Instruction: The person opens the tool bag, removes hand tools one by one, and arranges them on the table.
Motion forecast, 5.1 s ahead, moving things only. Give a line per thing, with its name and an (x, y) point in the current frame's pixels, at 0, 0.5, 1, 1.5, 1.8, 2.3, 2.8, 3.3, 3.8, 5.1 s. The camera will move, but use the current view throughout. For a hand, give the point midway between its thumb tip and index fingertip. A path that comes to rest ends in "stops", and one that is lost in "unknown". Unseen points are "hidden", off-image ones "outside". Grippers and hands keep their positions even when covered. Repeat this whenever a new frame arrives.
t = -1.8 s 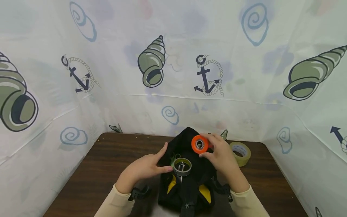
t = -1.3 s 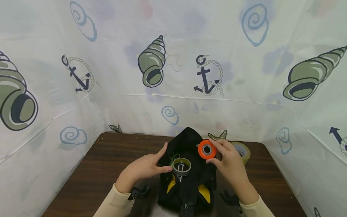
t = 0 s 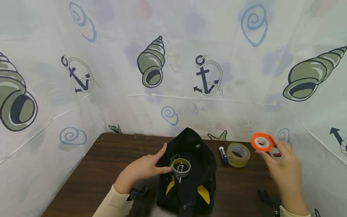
orange tape roll: (262, 142) (269, 150) (265, 158) (261, 162) (261, 161) (255, 160) stops
right hand: (258, 144) (264, 150) (260, 157) (258, 162) (258, 163) (257, 163) (255, 164) (258, 162) (258, 158) (241, 146)

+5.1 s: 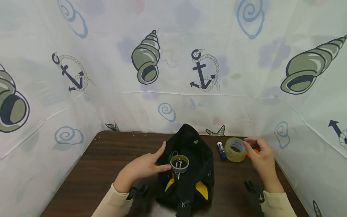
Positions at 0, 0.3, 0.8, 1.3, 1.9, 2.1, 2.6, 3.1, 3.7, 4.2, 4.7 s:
white tape roll with yellow core: (179, 163) (179, 163) (179, 163) (179, 163) (179, 163) (179, 163) (177, 164) (178, 161) (182, 151) (191, 149) (209, 151)
right hand: (239, 142) (232, 142) (210, 137) (182, 140) (172, 153) (173, 156) (174, 162) (175, 161) (177, 150) (186, 148) (205, 150)

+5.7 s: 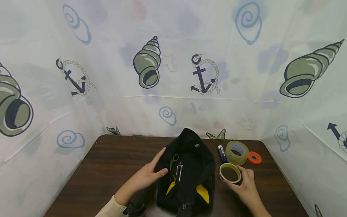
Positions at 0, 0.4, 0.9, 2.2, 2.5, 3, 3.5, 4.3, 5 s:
right hand: (224, 174) (226, 176) (225, 176) (217, 156) (198, 146) (176, 146) (174, 157) (174, 166) (178, 160)

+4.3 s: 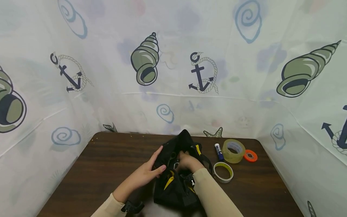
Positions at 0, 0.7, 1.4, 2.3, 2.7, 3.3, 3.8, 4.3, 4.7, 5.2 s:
silver and black utility knife: (176, 168) (178, 164) (182, 157) (216, 156) (236, 159) (245, 176) (242, 182) stops
right hand: (172, 164) (175, 158) (176, 150) (212, 140) (230, 146) (238, 160) (235, 167) (235, 168) stops

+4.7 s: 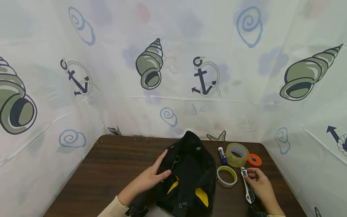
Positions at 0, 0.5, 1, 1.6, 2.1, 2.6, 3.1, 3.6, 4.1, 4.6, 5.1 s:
right hand: (240, 173) (238, 173) (236, 173) (240, 169) (221, 159) (192, 157) (178, 151) (173, 155) (174, 157) (176, 160) (176, 166)

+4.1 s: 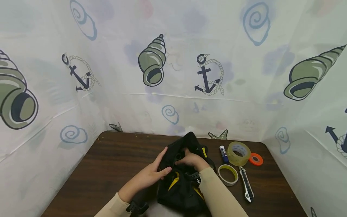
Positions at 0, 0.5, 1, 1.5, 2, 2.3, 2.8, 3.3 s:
light green scissors: (177, 161) (178, 162) (177, 162) (176, 160) (182, 154) (191, 149) (220, 145) (253, 161)
right hand: (175, 155) (177, 158) (177, 164) (173, 163) (180, 154) (186, 146) (215, 135) (246, 155)

